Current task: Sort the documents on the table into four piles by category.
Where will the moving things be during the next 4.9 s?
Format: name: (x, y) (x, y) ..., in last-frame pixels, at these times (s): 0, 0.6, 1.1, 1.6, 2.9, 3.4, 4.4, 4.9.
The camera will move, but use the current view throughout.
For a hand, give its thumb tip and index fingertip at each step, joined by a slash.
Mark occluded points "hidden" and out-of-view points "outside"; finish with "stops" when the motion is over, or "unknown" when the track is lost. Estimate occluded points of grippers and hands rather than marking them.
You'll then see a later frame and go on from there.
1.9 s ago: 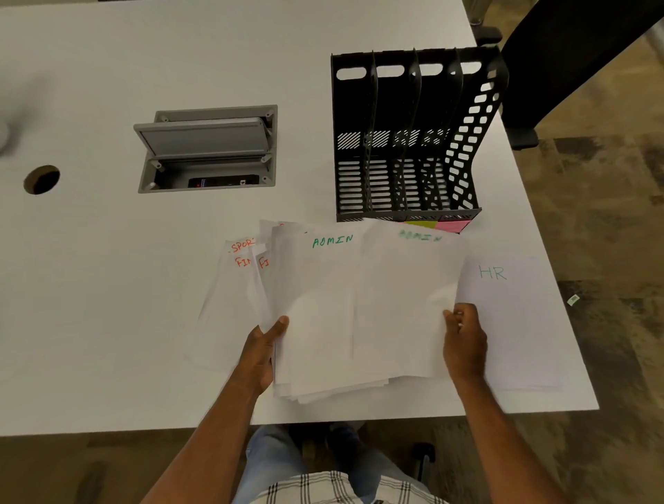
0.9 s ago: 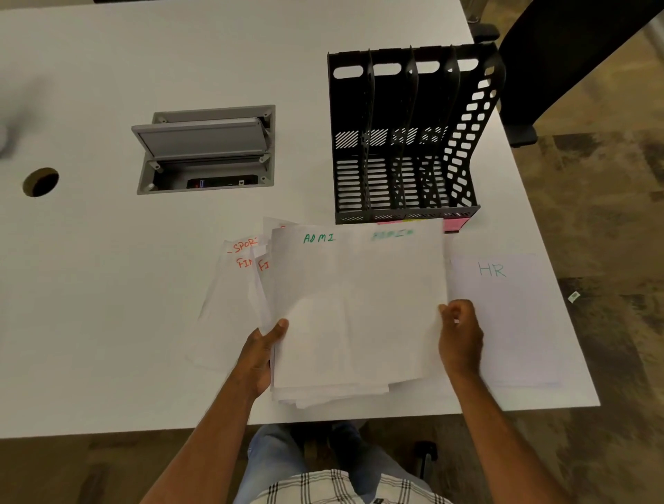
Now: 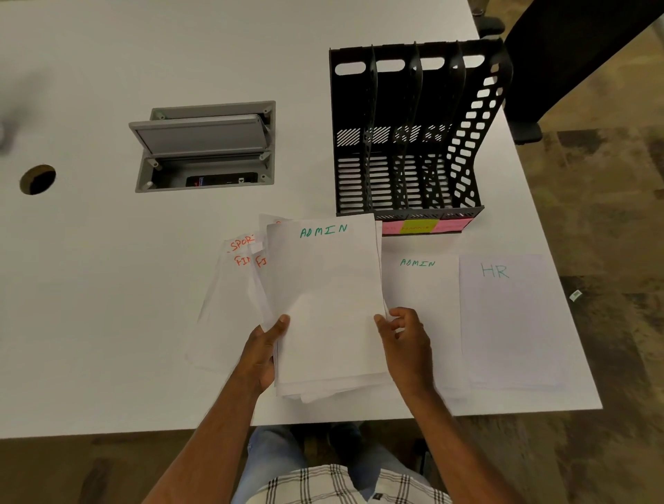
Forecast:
stack of mixed labelled papers: (324, 310) (318, 314) (315, 312) (324, 324) (170, 321) (142, 303) (174, 310) (186, 318)
white sheet labelled ADMIN: (328, 299) (395, 273) (417, 319) (424, 318) stops
white sheet labelled SPORTS: hidden (318, 314) (315, 312) (327, 324) (257, 327) (250, 311) hidden hidden
white sheet labelled FINANCE: hidden hidden hidden hidden (115, 321) (76, 306) (42, 322) (77, 330)
white sheet labelled ADMIN: hidden hidden hidden hidden hidden hidden (191, 220) (206, 229)
left hand: (286, 319)/(289, 314) (286, 319)/(286, 311) (274, 321)/(273, 312) (285, 329)/(288, 326) (132, 329)/(148, 321) (103, 317)/(123, 309) (133, 326)/(153, 321) (141, 321)/(160, 314)
right hand: (381, 316)/(391, 312) (442, 308)/(443, 314) (451, 342)/(460, 341) (355, 322)/(374, 314) (296, 331)/(299, 325) (268, 331)/(285, 318) (201, 313)/(224, 295) (259, 306)/(245, 324)

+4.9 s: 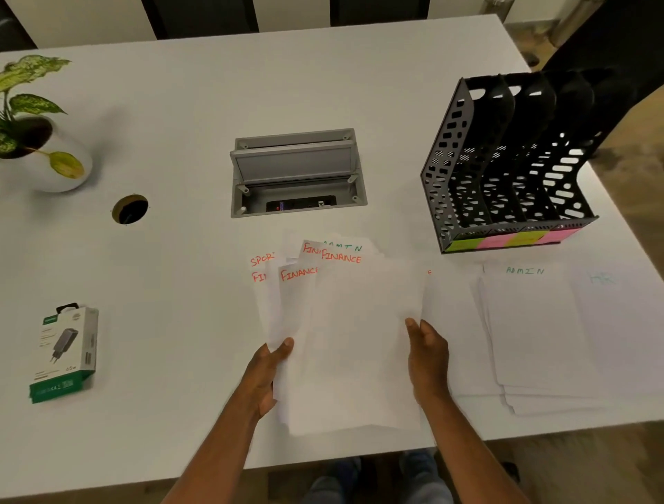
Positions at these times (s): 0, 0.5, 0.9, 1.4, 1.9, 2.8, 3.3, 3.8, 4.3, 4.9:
stack of mixed labelled papers: (337, 338) (327, 332) (339, 333) (352, 328) (358, 331) (328, 330) (348, 325) (357, 302) (465, 300) (508, 293)
white sheet labelled FINANCE: (358, 343) (460, 339) (471, 323) (471, 323) (471, 323) hidden hidden hidden hidden hidden
white sheet labelled FINANCE: hidden (337, 336) (351, 335) (362, 330) (369, 332) (460, 336) (460, 336) hidden hidden hidden
pale lilac sheet labelled HR: hidden hidden hidden hidden hidden (341, 332) (363, 330) (465, 332) (633, 321) outside
pale lilac sheet labelled HR: hidden hidden hidden hidden hidden hidden hidden (366, 309) (471, 302) (529, 293)
white sheet labelled ADMIN: (342, 247) (322, 237) (335, 238) (342, 237) (351, 238) (335, 241) (358, 241) (390, 239) (493, 278) (537, 266)
left hand: (291, 343)/(296, 336) (283, 340)/(289, 332) (296, 339)/(302, 332) (308, 336)/(314, 333) (312, 341)/(319, 335) (297, 336)/(304, 331) (308, 335)/(315, 331) (352, 320)/(362, 313) (441, 309)/(448, 307) (513, 294)/(485, 297)
right hand: (415, 321)/(409, 340) (506, 332)/(502, 345) (470, 323)/(483, 309) (400, 326)/(407, 331) (409, 316)/(412, 307) (474, 331)/(498, 318) (403, 325)/(407, 319) (494, 321)/(496, 310) outside (579, 295)/(580, 276)

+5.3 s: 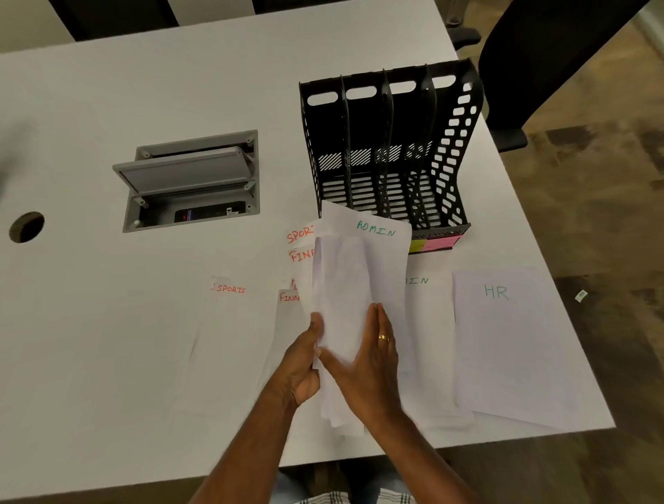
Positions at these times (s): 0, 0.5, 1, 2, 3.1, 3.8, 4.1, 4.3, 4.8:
stack of mixed labelled papers: (353, 312) (356, 332) (347, 335) (352, 341) (307, 354) (316, 355) (306, 363) (296, 358) (357, 362)
pale lilac sheet labelled HR: (345, 317) (363, 339) (433, 330) (514, 358) stops
white sheet labelled ADMIN: (382, 286) (362, 233) (355, 249) (361, 322) (411, 334) (444, 329) (426, 349) (424, 346) (437, 339)
pale lilac sheet labelled HR: hidden hidden hidden hidden hidden (327, 355) (314, 363) (304, 358) (363, 364)
white sheet labelled FINANCE: hidden hidden hidden hidden (309, 363) (262, 319) (244, 323) (228, 320) (297, 314)
left hand: (321, 319)/(331, 317) (330, 338)/(335, 329) (334, 342)/(343, 332) (312, 354)/(321, 342) (277, 358)/(284, 353) (270, 367)/(276, 361) (253, 372)/(258, 368) (244, 370)/(250, 364) (309, 362)/(315, 360)
right hand: (319, 348)/(375, 304) (399, 336)/(399, 330) (473, 332)/(486, 322) (398, 328)/(408, 330) (442, 340)/(440, 352) (485, 339)/(476, 354) (464, 351)/(461, 360) (452, 349)/(468, 343) (425, 363)/(428, 369)

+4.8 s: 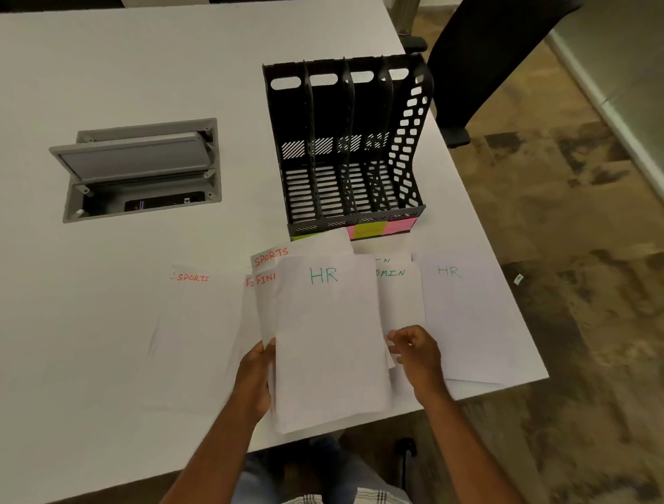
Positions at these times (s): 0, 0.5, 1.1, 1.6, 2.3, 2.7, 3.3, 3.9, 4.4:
stack of mixed labelled papers: (327, 338) (354, 326) (344, 315) (335, 313) (239, 333) (191, 350) (159, 363) hidden hidden
pale lilac sheet labelled HR: (332, 341) (363, 331) (455, 317) stops
white sheet labelled FINANCE: (266, 296) (304, 285) (343, 326) (334, 323) (281, 344) (305, 343) (266, 349) stops
left hand: (280, 341)/(285, 340) (313, 324)/(307, 323) (309, 311)/(303, 310) (299, 314)/(295, 309) (200, 333)/(210, 329) (142, 347)/(152, 341) (108, 356)/(125, 346) (142, 338)/(145, 330) (144, 345)/(151, 336)
right hand: (390, 332)/(394, 338) (404, 328)/(417, 351) (492, 321)/(503, 319) (363, 316)/(377, 311) (328, 334)/(322, 351) (328, 332)/(335, 338) (259, 332)/(267, 320) (207, 371)/(225, 338) (208, 366)/(223, 340)

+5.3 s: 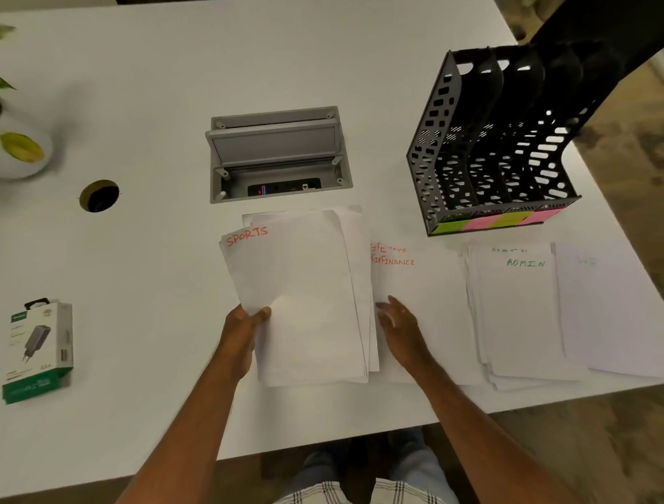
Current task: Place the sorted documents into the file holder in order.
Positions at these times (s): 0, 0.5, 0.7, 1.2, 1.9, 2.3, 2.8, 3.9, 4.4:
white sheet labelled FINANCE: (425, 317) (425, 317) (425, 317) (425, 317) (425, 317) (425, 317) (425, 317) (425, 317) (433, 331)
pile of SPORTS papers: (309, 296) (420, 263) (461, 279) (470, 270) (472, 261) (461, 255) (529, 186) (488, 148) (488, 160)
pile of FINANCE papers: (425, 317) (425, 317) (425, 317) (425, 317) (425, 317) (425, 317) (425, 317) (425, 317) (431, 332)
left hand: (272, 309)/(269, 296) (394, 276)/(387, 250) (421, 283)/(419, 258) (436, 270)/(433, 247) (455, 262)/(449, 254) (444, 264)/(434, 245) (467, 204)/(474, 196) (458, 218)/(460, 206) (390, 284)/(370, 278)
right hand: (380, 308)/(375, 300) (445, 283)/(466, 264) (473, 294)/(495, 272) (503, 278)/(506, 265) (499, 280)/(495, 261) (488, 273)/(489, 254) (557, 215)/(564, 203) (499, 177)/(512, 153) (493, 275)/(500, 251)

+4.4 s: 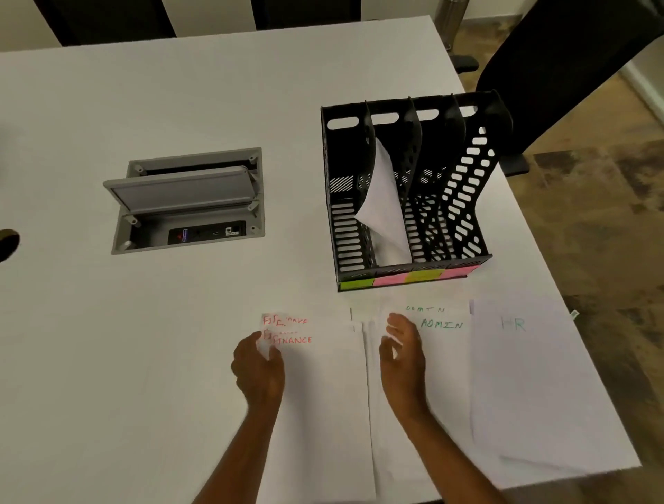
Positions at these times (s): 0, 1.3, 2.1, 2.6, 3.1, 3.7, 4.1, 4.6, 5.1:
pile of FINANCE papers: (316, 410) (309, 320) (331, 338) (329, 335) (345, 310) (535, 151) (529, 149) (455, 162) (434, 205)
left hand: (274, 353)/(257, 344) (268, 332)/(267, 317) (282, 336)/(281, 320) (293, 338)/(292, 325) (317, 318)/(318, 307) (359, 290)/(366, 269) (360, 291)/(366, 266) (357, 291)/(363, 266) (366, 329)/(357, 300)
right hand: (380, 348)/(386, 323) (318, 339)/(327, 329) (341, 360)/(356, 338) (336, 357)/(347, 342) (377, 347)/(375, 325) (509, 222)/(520, 214) (521, 218)/(538, 205) (447, 218)/(462, 195) (466, 264)/(476, 243)

